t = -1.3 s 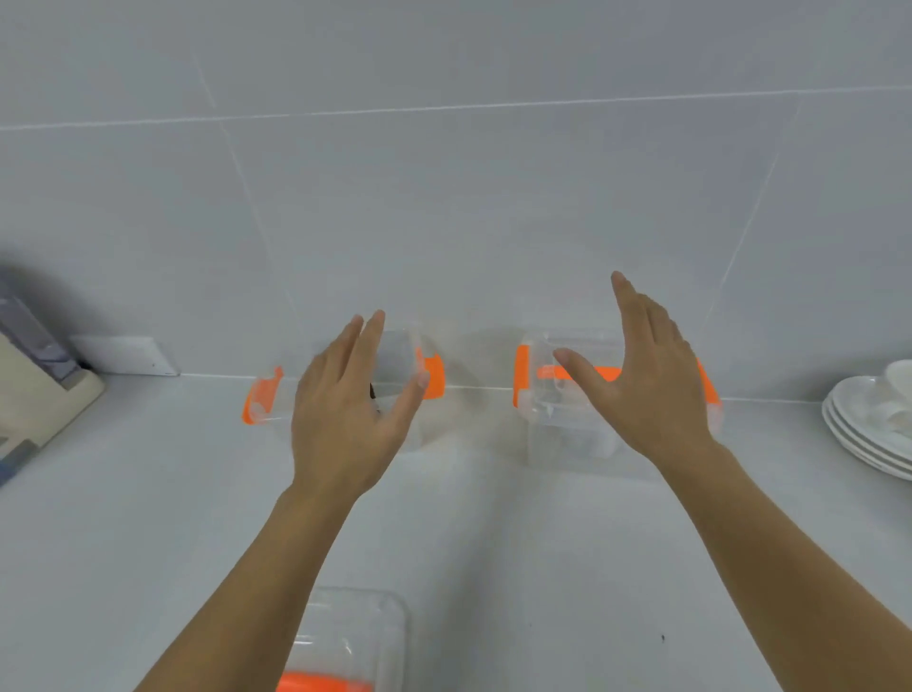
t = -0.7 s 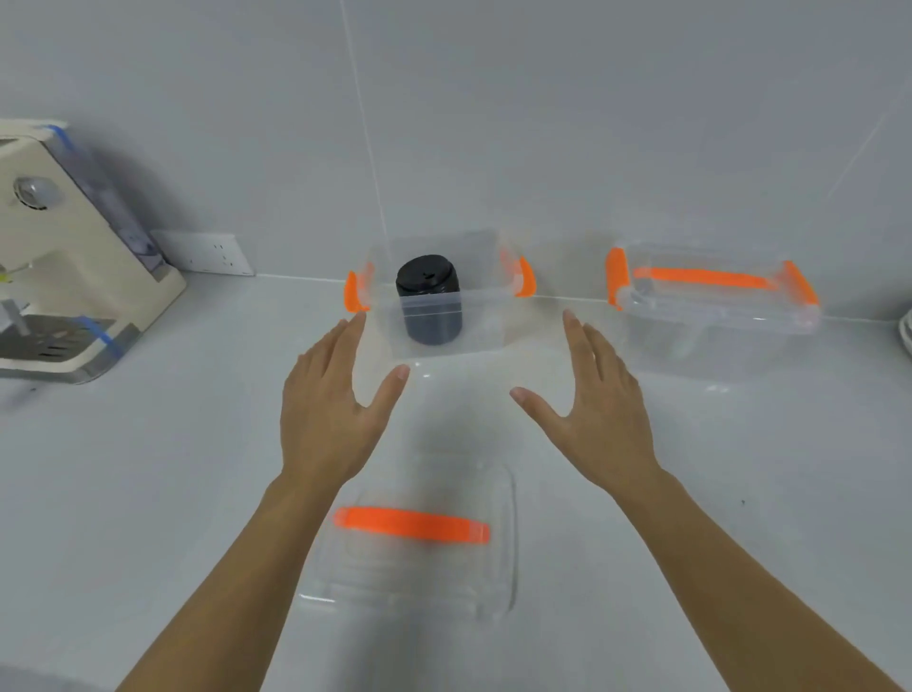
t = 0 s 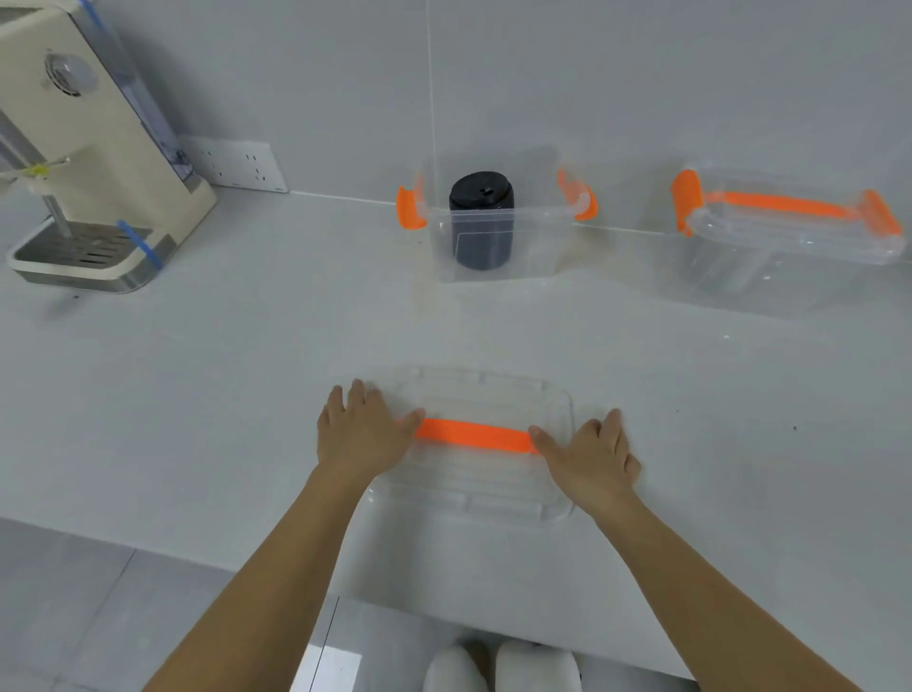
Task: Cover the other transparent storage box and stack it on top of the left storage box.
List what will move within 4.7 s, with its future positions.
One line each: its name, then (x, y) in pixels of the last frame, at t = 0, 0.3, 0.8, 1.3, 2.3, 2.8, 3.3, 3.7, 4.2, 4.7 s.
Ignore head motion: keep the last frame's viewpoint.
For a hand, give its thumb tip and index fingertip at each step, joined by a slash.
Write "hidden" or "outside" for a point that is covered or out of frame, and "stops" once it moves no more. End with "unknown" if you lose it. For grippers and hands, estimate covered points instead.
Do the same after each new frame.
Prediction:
transparent lid with orange handle: (475, 442) (473, 442) (489, 377) (498, 261) (488, 200) (486, 216) stops
left hand: (418, 405)/(368, 385) (415, 408)/(383, 392) (411, 358)/(393, 314) (417, 236)/(386, 187) (422, 176)/(397, 157) (426, 181)/(431, 189) (428, 183)/(423, 181) (428, 191)/(416, 216) (424, 183)/(416, 197) (421, 181)/(414, 197)
right hand: (534, 423)/(591, 420) (511, 423)/(576, 416) (541, 366)/(595, 339) (568, 219)/(607, 194) (553, 144)/(568, 136) (546, 170)/(570, 151) (543, 174)/(568, 161) (560, 176)/(567, 202) (569, 170)/(581, 187) (570, 170)/(583, 188)

